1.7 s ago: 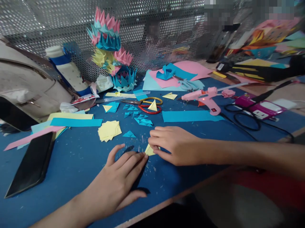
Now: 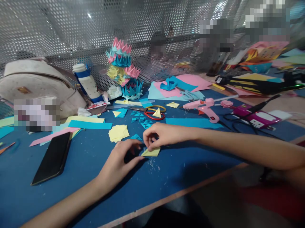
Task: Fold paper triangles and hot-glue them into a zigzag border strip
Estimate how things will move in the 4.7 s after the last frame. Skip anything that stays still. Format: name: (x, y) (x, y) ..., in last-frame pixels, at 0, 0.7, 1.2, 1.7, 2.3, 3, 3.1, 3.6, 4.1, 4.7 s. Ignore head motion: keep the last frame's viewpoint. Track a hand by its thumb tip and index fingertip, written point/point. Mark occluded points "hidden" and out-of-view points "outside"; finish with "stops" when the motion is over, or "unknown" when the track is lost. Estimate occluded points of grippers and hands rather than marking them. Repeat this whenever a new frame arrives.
yellow folded paper triangle: (152, 152) (146, 141) (149, 140) (148, 142) (144, 136) (146, 140) (147, 142) (147, 140) (146, 142) (145, 141)
left hand: (143, 155)/(144, 146) (143, 130)/(142, 128) (146, 133)/(145, 127) (145, 132)/(142, 127) (141, 129)/(138, 131) (147, 135)/(144, 137) (148, 136)/(144, 137) (146, 135)/(144, 139) (146, 134)/(143, 139) (144, 133)/(141, 136)
right hand: (148, 150)/(149, 150) (140, 137)/(141, 143) (141, 141)/(142, 146) (141, 142)/(143, 148) (151, 142)/(138, 144) (145, 142)/(143, 151) (144, 142)/(146, 153) (143, 144)/(145, 152) (143, 141)/(144, 152) (143, 134)/(146, 149)

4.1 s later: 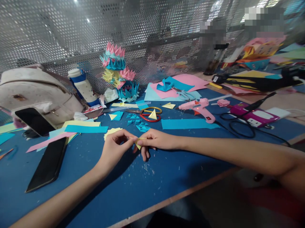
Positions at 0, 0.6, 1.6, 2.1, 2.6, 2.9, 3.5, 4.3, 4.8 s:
yellow folded paper triangle: (139, 145) (139, 144) (149, 117) stops
pink hot glue gun: (199, 106) (199, 106) (199, 106) (199, 106) (194, 96) (155, 114) (155, 120) stops
blue folded paper triangle: hidden hidden (132, 139) (132, 136) (134, 136) (129, 131) (133, 137) stops
left hand: (138, 137)/(136, 142) (137, 136)/(134, 139) (131, 141)/(130, 141) (129, 138)/(129, 141) (130, 139)/(132, 140) (125, 135)/(125, 136) (128, 139)/(129, 141) stops
right hand: (135, 144)/(138, 155) (135, 137)/(139, 152) (148, 111)/(147, 110) (208, 115)/(224, 122) (189, 104)/(190, 107) (158, 117)/(161, 127) (157, 123)/(168, 139) (156, 124)/(162, 136) (157, 125)/(169, 138)

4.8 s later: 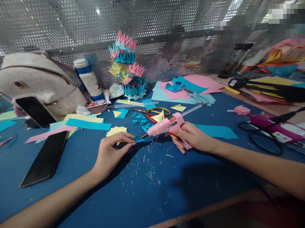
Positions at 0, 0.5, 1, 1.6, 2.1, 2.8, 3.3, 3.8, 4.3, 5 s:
right hand: (169, 130)/(181, 146) (169, 131)/(187, 146) (169, 130)/(186, 145) (168, 130)/(186, 145) (169, 130)/(171, 140) (170, 129)/(177, 143) (171, 128)/(181, 141) (171, 128)/(186, 143) (171, 129)/(182, 142) (170, 129)/(179, 143)

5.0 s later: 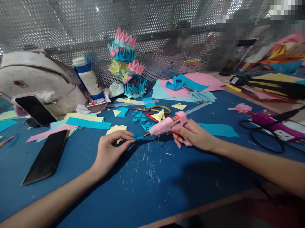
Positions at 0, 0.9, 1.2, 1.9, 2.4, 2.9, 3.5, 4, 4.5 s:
right hand: (170, 127)/(179, 142) (170, 128)/(185, 141) stops

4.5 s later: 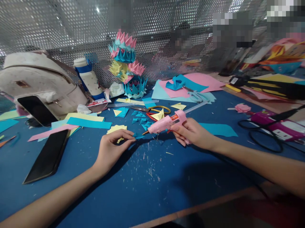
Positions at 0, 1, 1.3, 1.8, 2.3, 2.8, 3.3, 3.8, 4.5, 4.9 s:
pink hot glue gun: (172, 123) (173, 123) (173, 122) (173, 123) (171, 123) (173, 122) (190, 108) (222, 113) (228, 114) (228, 114)
right hand: (170, 126)/(184, 142) (171, 126)/(186, 141) (172, 126)/(186, 140) (170, 127)/(184, 141) (169, 127)/(184, 143) (171, 125)/(181, 137) (184, 112)/(187, 120) (216, 115)/(214, 122) (155, 128)/(160, 127) (154, 128)/(156, 128)

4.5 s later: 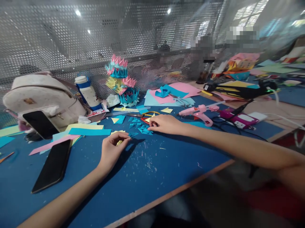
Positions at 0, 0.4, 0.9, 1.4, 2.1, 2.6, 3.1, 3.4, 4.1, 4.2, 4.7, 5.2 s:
blue folded paper triangle: (133, 136) (134, 135) (135, 136) (138, 139) (138, 140) (136, 140) (138, 142) (138, 142) (137, 140) (137, 140) (137, 142) (138, 143)
blue folded paper triangle: (148, 132) (147, 134) (147, 133) (145, 137) (145, 141) (144, 142) (145, 145) (145, 145) (144, 147) stops
left hand: (130, 138)/(129, 139) (130, 138)/(129, 139) (131, 138)/(130, 140) (136, 142)/(134, 143) (137, 140)/(133, 143) (140, 144)/(136, 135) (138, 143)/(138, 141) (138, 144)/(138, 141) (139, 143)/(137, 137) (139, 143)/(136, 136) (140, 143)/(139, 140) (141, 143)/(137, 145)
right hand: (149, 130)/(153, 129) (149, 129)/(150, 129) (150, 132)/(149, 130) (146, 132)/(146, 134) (144, 140)/(145, 140) (143, 142)/(145, 139) (142, 145)/(145, 142) (142, 146)/(145, 143) (142, 145)/(144, 144) (142, 146)/(145, 144) (141, 148)/(146, 146) (141, 150)/(147, 148)

